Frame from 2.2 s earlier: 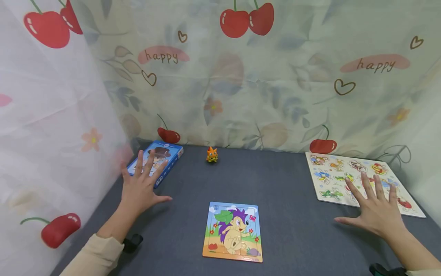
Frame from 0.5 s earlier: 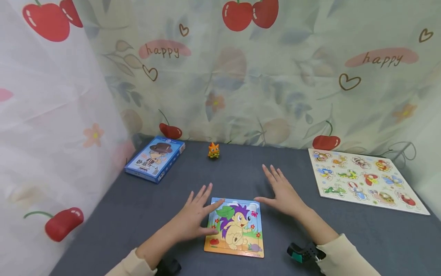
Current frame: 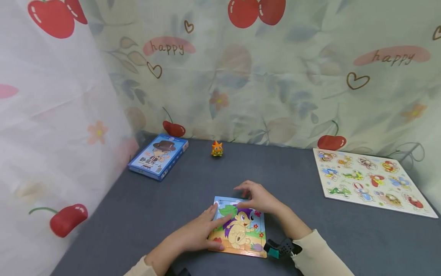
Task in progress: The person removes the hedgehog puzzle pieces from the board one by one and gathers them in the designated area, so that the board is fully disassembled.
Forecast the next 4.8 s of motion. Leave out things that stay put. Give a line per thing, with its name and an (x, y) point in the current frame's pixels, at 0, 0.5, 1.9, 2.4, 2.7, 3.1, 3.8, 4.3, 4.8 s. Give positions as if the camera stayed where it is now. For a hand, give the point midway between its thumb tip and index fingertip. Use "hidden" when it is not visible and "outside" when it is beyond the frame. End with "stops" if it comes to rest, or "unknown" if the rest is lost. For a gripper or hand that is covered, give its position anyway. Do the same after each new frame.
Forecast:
blue sky and green leaf corner puzzle piece: (225, 209) (225, 208) (225, 208) (234, 202) (254, 200) (273, 201) (282, 208) stops
right hand: (235, 196) (223, 203) (223, 200) (234, 195) (254, 191) (270, 193) (277, 199) stops

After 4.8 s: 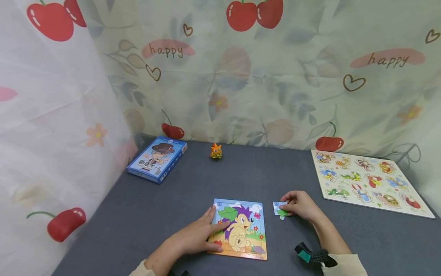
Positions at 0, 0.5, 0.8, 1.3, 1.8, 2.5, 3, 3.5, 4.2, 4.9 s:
green leaf and purple spikes puzzle piece: (238, 212) (238, 212) (238, 212) (237, 212) (236, 210) (236, 211) (238, 210) (253, 206) (290, 205) (306, 211)
right hand: (277, 202) (277, 201) (265, 198) (236, 205) (233, 207) (236, 204) (238, 202) (253, 199) (288, 197) (304, 202)

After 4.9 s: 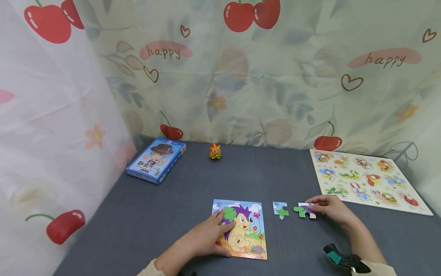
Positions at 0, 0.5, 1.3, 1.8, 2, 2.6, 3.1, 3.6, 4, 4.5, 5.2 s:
pink butterfly corner puzzle piece: (252, 214) (252, 214) (252, 214) (252, 214) (252, 214) (252, 214) (252, 213) (253, 212) (253, 211) (252, 211) (272, 206)
right hand: (303, 202) (302, 203) (302, 206) (301, 207) (301, 206) (273, 201) (249, 207) (245, 208) (247, 205) (249, 205) (269, 198)

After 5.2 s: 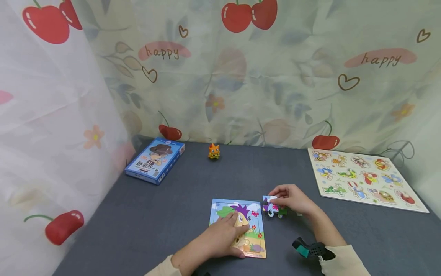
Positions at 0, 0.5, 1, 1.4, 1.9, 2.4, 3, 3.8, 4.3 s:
pink butterfly corner puzzle piece: (270, 205) (296, 203) (317, 207) (328, 211) stops
right hand: (268, 197) (292, 194) (312, 197) (322, 201) (322, 202) (322, 204) (323, 205) (322, 203) (303, 195)

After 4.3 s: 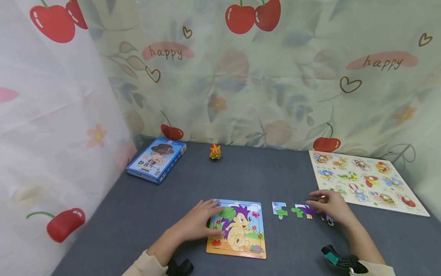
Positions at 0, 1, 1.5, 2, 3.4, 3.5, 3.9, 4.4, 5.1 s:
red flowers and purple spikes puzzle piece: (222, 226) (222, 226) (222, 226) (221, 226) (222, 224) (222, 224) (227, 223) (245, 222) (268, 224)
right hand: (304, 196) (243, 204) (228, 214) (225, 218) (224, 214) (225, 214) (230, 214) (248, 214) (269, 214)

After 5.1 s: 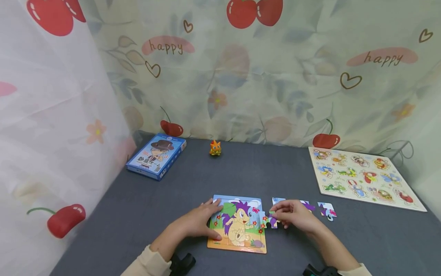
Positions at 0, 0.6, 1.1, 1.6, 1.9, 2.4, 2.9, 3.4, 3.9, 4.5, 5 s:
red flowers and purple spikes puzzle piece: (268, 220) (283, 225) (284, 227) stops
beige hedgehog face and body puzzle piece: (238, 222) (238, 222) (238, 222) (238, 222) (238, 222) (238, 222) (238, 222) (238, 222) (238, 222) (238, 222) (249, 218)
right hand: (269, 210) (283, 215) (283, 219) (283, 224) (283, 224) (283, 225) (272, 211) (240, 212) (236, 214) (235, 207) (246, 204)

